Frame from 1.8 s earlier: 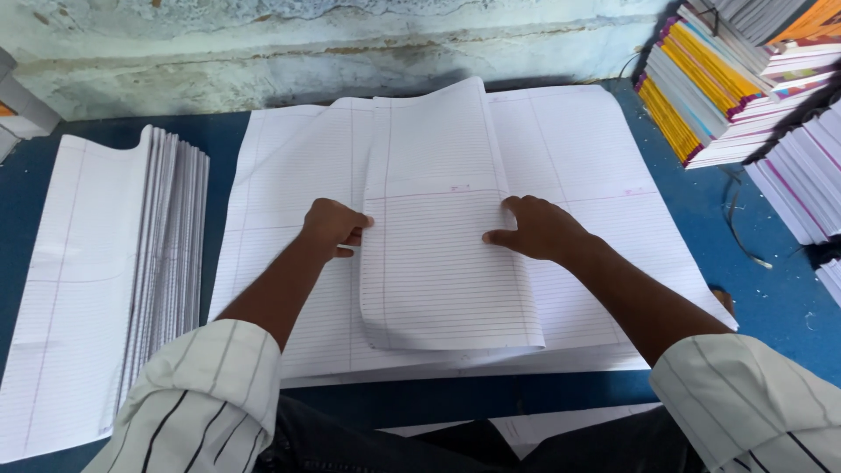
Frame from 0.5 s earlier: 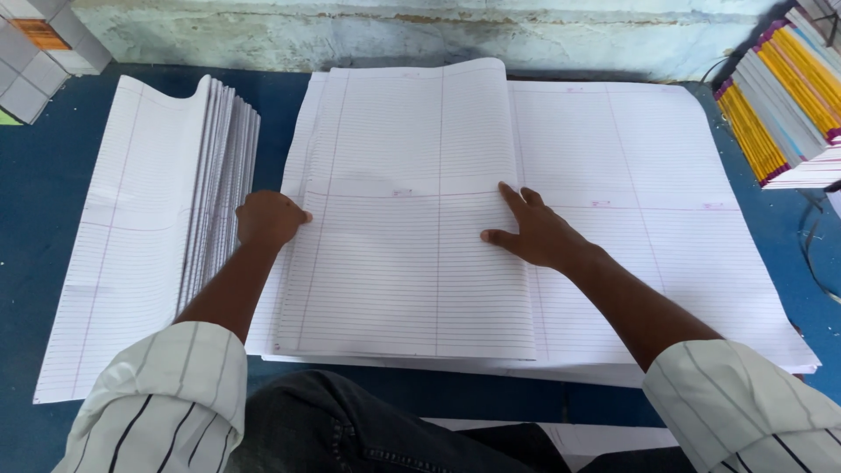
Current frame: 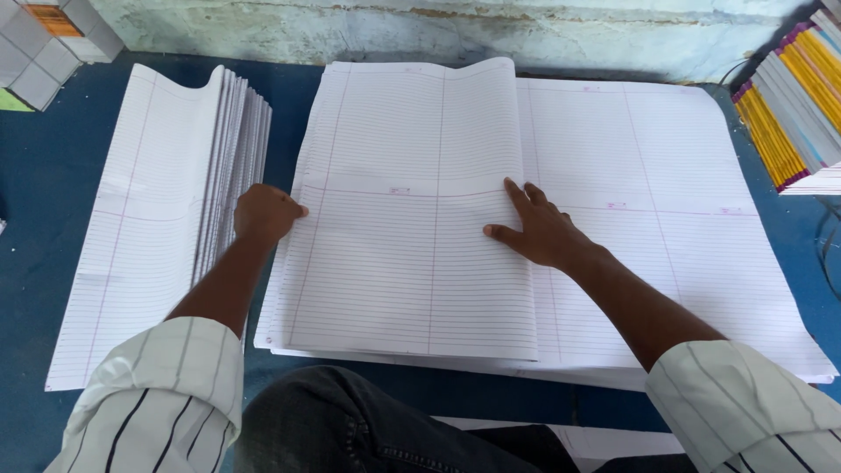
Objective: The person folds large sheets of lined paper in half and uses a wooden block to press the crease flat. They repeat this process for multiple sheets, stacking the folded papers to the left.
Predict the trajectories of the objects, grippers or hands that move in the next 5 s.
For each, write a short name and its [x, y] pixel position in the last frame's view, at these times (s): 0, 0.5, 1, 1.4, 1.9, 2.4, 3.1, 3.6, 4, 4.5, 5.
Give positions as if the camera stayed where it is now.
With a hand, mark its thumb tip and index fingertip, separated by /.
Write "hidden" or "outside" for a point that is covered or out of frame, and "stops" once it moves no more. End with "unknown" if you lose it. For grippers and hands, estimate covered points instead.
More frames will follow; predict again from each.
left hand: [306, 211]/[292, 213] [302, 211]/[290, 215] [300, 214]/[288, 216] [299, 213]/[288, 213] [297, 214]/[289, 213] [294, 214]/[289, 213] [296, 214]/[289, 213] [363, 201]/[357, 183] [446, 223]/[425, 179] [449, 236]/[439, 185] [445, 238]/[437, 187]
right hand: [486, 230]/[512, 183] [482, 231]/[507, 184] [491, 213]/[517, 179] [503, 202]/[522, 177] [500, 205]/[519, 176] [494, 209]/[514, 176] [483, 219]/[500, 184] [481, 218]/[499, 187] [482, 219]/[500, 186] [481, 219]/[500, 185] [551, 205]/[566, 181]

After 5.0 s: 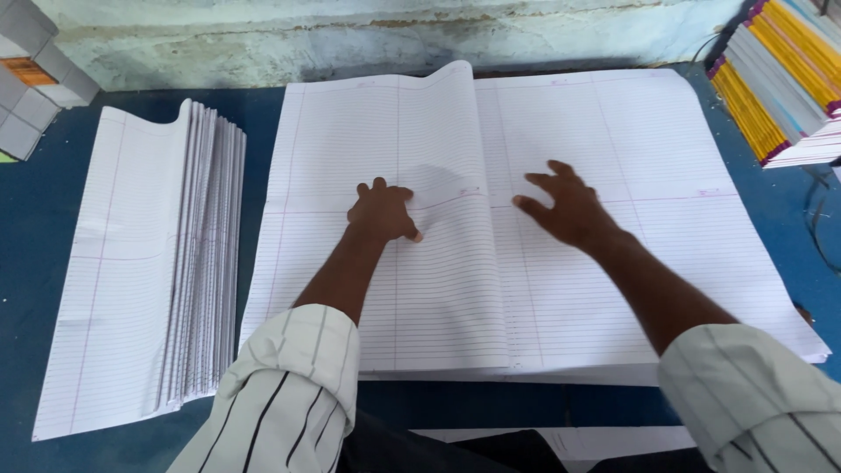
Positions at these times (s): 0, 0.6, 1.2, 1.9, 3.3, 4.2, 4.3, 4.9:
dark brown wooden block: [804, 318] [804, 318] [804, 318] outside [503, 207] [492, 257] [491, 256] [490, 235]
left hand: [418, 245]/[407, 196] [413, 247]/[403, 197] [412, 246]/[401, 200] [408, 246]/[408, 193] [411, 246]/[414, 194] [421, 262]/[415, 199] stops
right hand: [517, 202]/[532, 177] [727, 245]/[746, 235] [781, 322]/[806, 329] [781, 333]/[808, 347] [508, 214]/[491, 186] [497, 265]/[480, 239] [495, 265]/[479, 240] [498, 244]/[485, 219]

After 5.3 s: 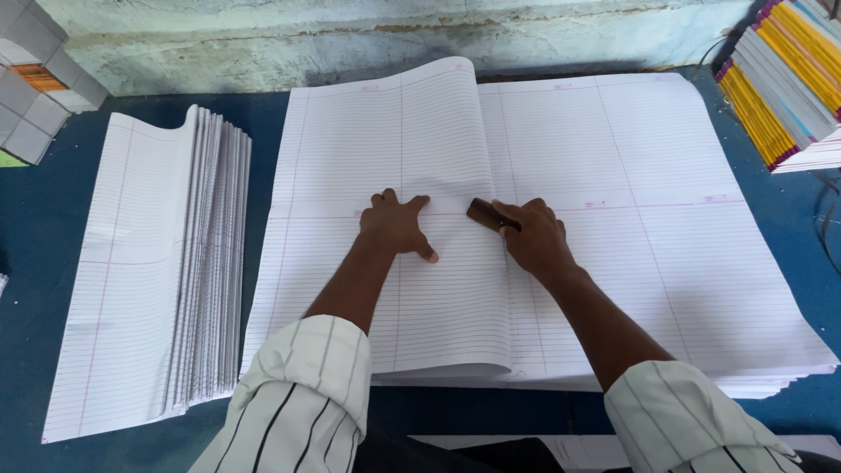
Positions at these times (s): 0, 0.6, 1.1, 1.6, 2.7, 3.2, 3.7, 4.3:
dark brown wooden block: [498, 221] [499, 201] [498, 187] [495, 172] [491, 138] [487, 122] [484, 109] [483, 96]
right hand: [505, 230]/[497, 204] [504, 211]/[499, 186] [502, 198]/[499, 173] [498, 183]/[497, 159] [493, 149]/[495, 126] [490, 134]/[492, 111] [486, 120]/[489, 98] [483, 106]/[488, 84]

